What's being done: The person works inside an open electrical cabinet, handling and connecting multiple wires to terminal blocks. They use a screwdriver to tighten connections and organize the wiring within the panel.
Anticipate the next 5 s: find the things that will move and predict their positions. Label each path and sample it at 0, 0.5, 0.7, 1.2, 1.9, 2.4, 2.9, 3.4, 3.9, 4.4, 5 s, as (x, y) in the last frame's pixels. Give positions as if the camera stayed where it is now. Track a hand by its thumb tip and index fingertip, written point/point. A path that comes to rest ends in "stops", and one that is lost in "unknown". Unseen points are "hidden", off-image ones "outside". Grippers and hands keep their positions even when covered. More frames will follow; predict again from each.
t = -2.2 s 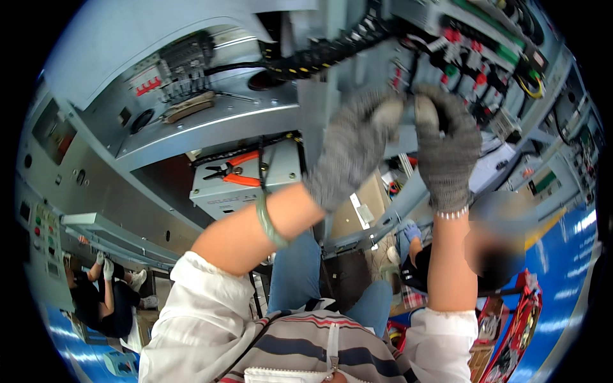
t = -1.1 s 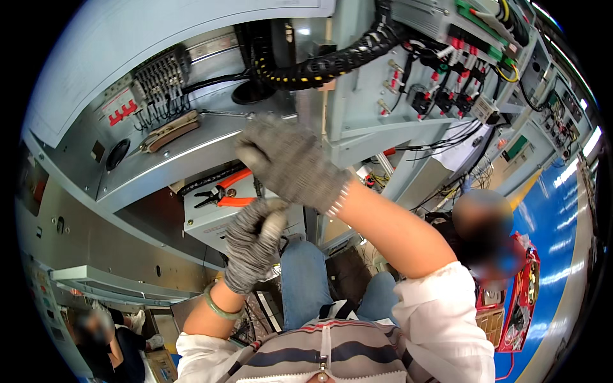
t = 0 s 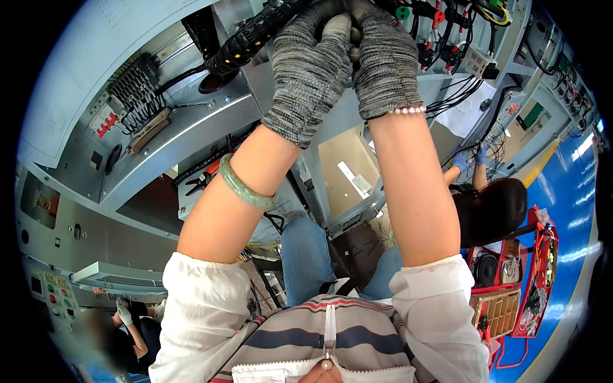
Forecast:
left hand: (343, 20)/(342, 10) (344, 40)/(345, 24) (334, 61)/(338, 33) outside outside outside outside (329, 6)/outside (319, 11)/outside (346, 43)/(343, 17) (343, 30)/(342, 9)
right hand: (356, 1)/(347, 7) (358, 2)/(357, 6) outside/(374, 5) outside/(348, 11) outside/(354, 7) (362, 1)/(355, 5) (357, 5)/(365, 8) (357, 4)/(360, 8) (352, 6)/(360, 12) (356, 8)/(364, 22) (359, 3)/(364, 12)

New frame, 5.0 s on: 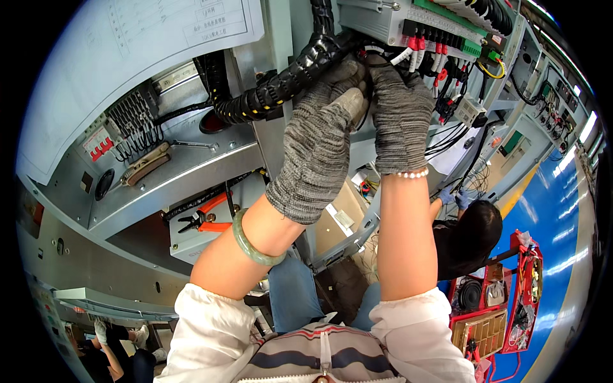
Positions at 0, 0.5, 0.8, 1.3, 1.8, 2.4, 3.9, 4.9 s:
left hand: (357, 92)/(355, 66) (366, 104)/(361, 76) (365, 152)/(364, 112) (347, 170)/(349, 127) (332, 178)/(331, 140) (315, 177)/(317, 140) (345, 60)/(359, 47) (331, 54)/(352, 40)
right hand: (370, 59)/(372, 67) (368, 67)/(368, 66) (376, 70)/(376, 64) (384, 58)/(378, 64) (376, 58)/(381, 63) (370, 63)/(379, 63) (358, 61)/(367, 61) (358, 57)/(362, 59)

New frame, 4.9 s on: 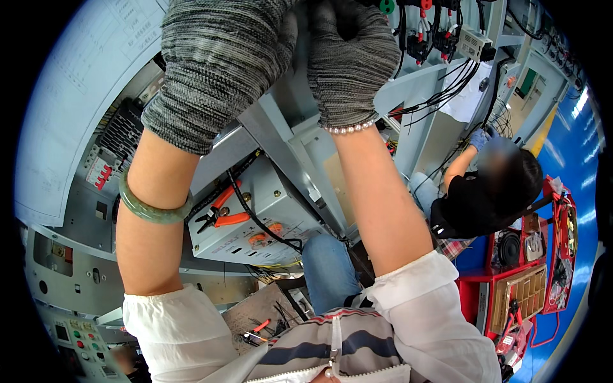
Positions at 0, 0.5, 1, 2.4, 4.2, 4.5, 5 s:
left hand: (277, 9)/outside (283, 6)/outside (275, 20)/(287, 2) outside (289, 3)/outside stops
right hand: (318, 5)/(325, 6) (316, 13)/(331, 2) (301, 29)/(322, 16) (313, 12)/(326, 10) (316, 10)/(328, 9) (322, 6)/(339, 5) (324, 3)/(339, 1)

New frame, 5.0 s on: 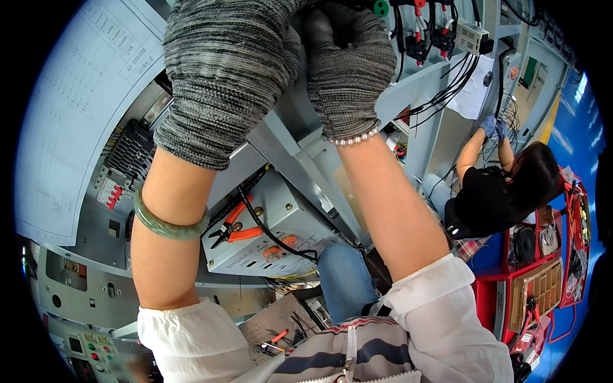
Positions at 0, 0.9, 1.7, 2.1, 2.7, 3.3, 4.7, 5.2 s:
small silver wrench: hidden hidden hidden (188, 168) (206, 152) (293, 185) (347, 14) (348, 13)
left hand: (273, 19)/outside (278, 20)/outside (295, 13)/outside (164, 166)/(162, 152) (188, 163)/(190, 158) (256, 196)/(258, 185) (281, 23)/outside (271, 19)/outside
right hand: (314, 13)/(329, 9) (307, 24)/(325, 12) (330, 19)/(338, 13) (399, 201)/(393, 193) (380, 267)/(378, 261) (384, 216)/(373, 193) (375, 22)/(376, 12) (375, 18)/(380, 17)

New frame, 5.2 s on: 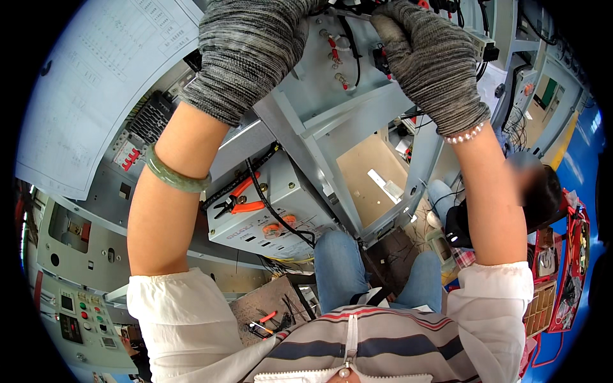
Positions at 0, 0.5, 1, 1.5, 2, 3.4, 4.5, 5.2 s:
small silver wrench: (358, 15) (301, 70) (359, 22) (341, 33) (358, 32) (354, 28) (354, 22) (301, 69)
right hand: (379, 21)/(386, 20) (311, 73)/(307, 84) (376, 35)/(379, 29) (341, 42)/(341, 53) (368, 48)/(373, 51) (365, 41)/(365, 48) (371, 30)/(371, 41) (311, 67)/(296, 97)

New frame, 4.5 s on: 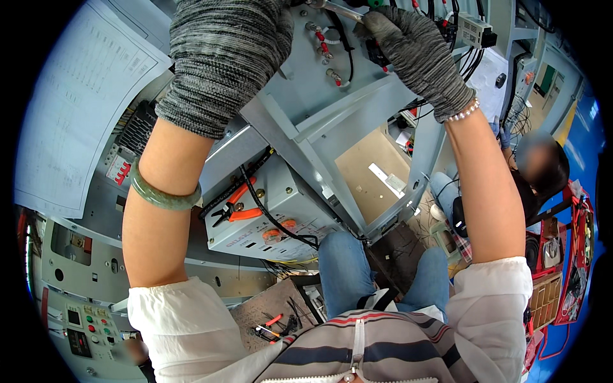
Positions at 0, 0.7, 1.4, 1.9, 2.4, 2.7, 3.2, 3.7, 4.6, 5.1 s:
small silver wrench: (345, 12) (288, 69) (344, 5) (331, 24) (340, 20) (345, 7) (344, 14) (310, 58) (330, 30) (340, 15)
right hand: (364, 20)/(365, 33) (298, 66)/(285, 99) (370, 9)/(376, 11) (338, 41)/(336, 56) (355, 36)/(348, 49) (368, 11)/(373, 17) (356, 25)/(365, 28) (325, 58)/(309, 85) (372, 4)/(387, 11) (353, 27)/(356, 40)

